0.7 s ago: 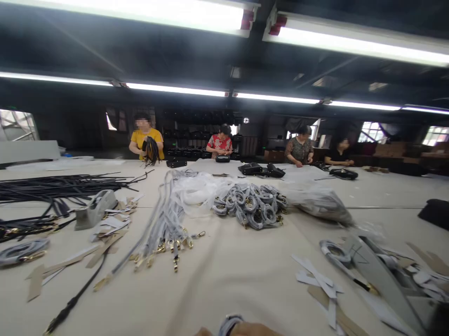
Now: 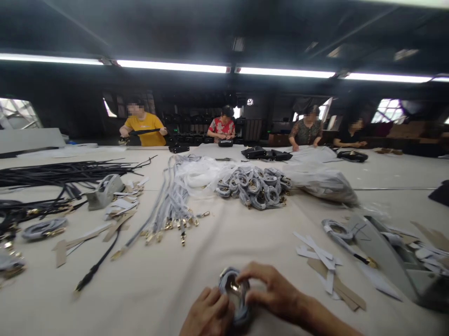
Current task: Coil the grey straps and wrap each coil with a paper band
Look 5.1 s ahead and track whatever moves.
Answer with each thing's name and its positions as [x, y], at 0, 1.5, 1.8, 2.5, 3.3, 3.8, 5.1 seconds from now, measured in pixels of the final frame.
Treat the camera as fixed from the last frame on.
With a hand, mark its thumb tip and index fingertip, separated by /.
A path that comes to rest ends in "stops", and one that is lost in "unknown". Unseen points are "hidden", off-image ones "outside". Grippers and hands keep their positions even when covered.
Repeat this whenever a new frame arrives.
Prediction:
grey strap with gold clasps: [234, 293] [238, 281] [236, 279] [217, 273] [226, 303] [234, 307] outside
white and brown paper band: hidden hidden hidden [282, 236] [265, 289] outside outside
left hand: [232, 312]/[229, 316] [238, 294]/[240, 302] [242, 292]/[238, 298] [213, 276]/[217, 274] [225, 334]/[219, 319] [233, 328]/[225, 310] outside/[259, 333]
right hand: [242, 300]/[235, 280] [304, 236]/[299, 236] [304, 247]/[304, 251] [283, 251]/[278, 252] [226, 326]/[219, 314] [244, 334]/[242, 311] outside

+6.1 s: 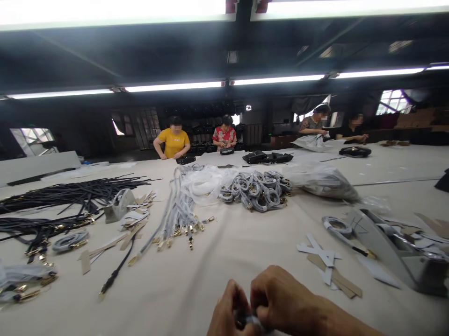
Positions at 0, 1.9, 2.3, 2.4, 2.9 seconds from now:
grey strap with gold clasps: [251, 323] [289, 286] [288, 284] [281, 272] [252, 263]
white and brown paper band: hidden [276, 279] [274, 275] [277, 273] [254, 271]
right hand: [265, 316]/[253, 318] [441, 254]/[441, 259] [434, 276]/[440, 283] [358, 277]/[354, 276] [258, 272]/[265, 285]

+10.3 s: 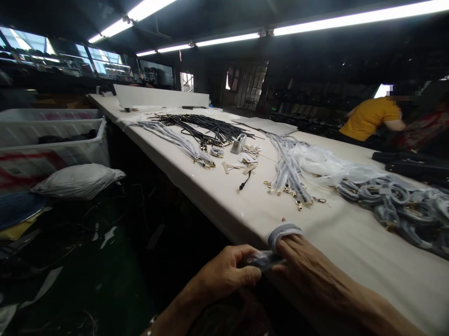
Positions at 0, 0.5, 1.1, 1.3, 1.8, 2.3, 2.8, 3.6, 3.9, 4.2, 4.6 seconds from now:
grey strap with gold clasps: [281, 241] [294, 259] [286, 233] [286, 233] [311, 220] [290, 255] [298, 273] [320, 295] [336, 306] [353, 311] [360, 312]
left hand: [268, 275]/[270, 270] [272, 246]/[279, 255] [290, 279]/[291, 264] [282, 268]/[282, 272] [289, 270]/[292, 276] [273, 278]/[276, 269] [295, 276]/[289, 274] [307, 276]/[310, 279] [317, 294]/[306, 291] [338, 305]/[320, 297] [359, 313]/[363, 307]

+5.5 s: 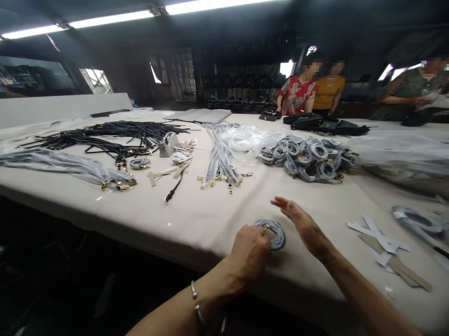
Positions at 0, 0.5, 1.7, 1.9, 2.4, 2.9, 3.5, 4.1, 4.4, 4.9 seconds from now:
grey strap with gold clasps: [270, 235] [260, 225] [271, 230] [269, 226] [267, 223] [271, 221] [272, 230] [270, 229] [270, 234] [265, 227]
white and brown paper band: hidden hidden hidden hidden [355, 205] [263, 218] [257, 223] [258, 231] [269, 247] [259, 236]
left hand: [271, 247]/[273, 251] [265, 240]/[266, 240] [264, 238]/[268, 241] [261, 236]/[266, 238] [262, 220]/[258, 229] [269, 230]/[267, 237] [266, 241]/[269, 241] [267, 240]/[265, 243] stops
right hand: [285, 204]/[273, 200] [254, 213]/[253, 204] unknown

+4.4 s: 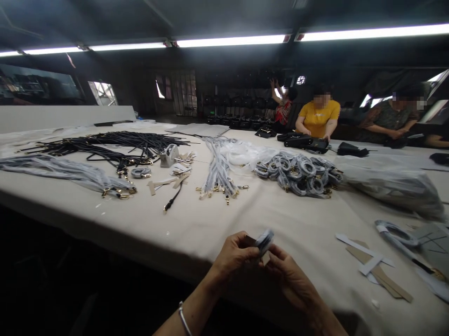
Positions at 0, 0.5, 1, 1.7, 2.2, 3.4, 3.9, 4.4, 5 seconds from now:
grey strap with gold clasps: [264, 243] [259, 236] [264, 242] [279, 242] [280, 249] [312, 254] [317, 251] [310, 244] [292, 236]
white and brown paper band: [262, 255] [254, 245] [257, 251] [269, 252] [275, 257] [304, 247] [305, 239] [308, 246] [290, 239]
left hand: [263, 250]/[255, 249] [261, 249]/[256, 252] [253, 250]/[258, 252] [267, 259]/[276, 250] [269, 249]/[270, 253] [311, 247]/[299, 248] [310, 240]/[303, 241] [309, 249]/[304, 249] [293, 243]/[293, 243]
right hand: [265, 251]/[260, 243] [258, 245]/[257, 243] [259, 250]/[257, 249] [272, 249]/[268, 244] [280, 259]/[270, 250] unknown

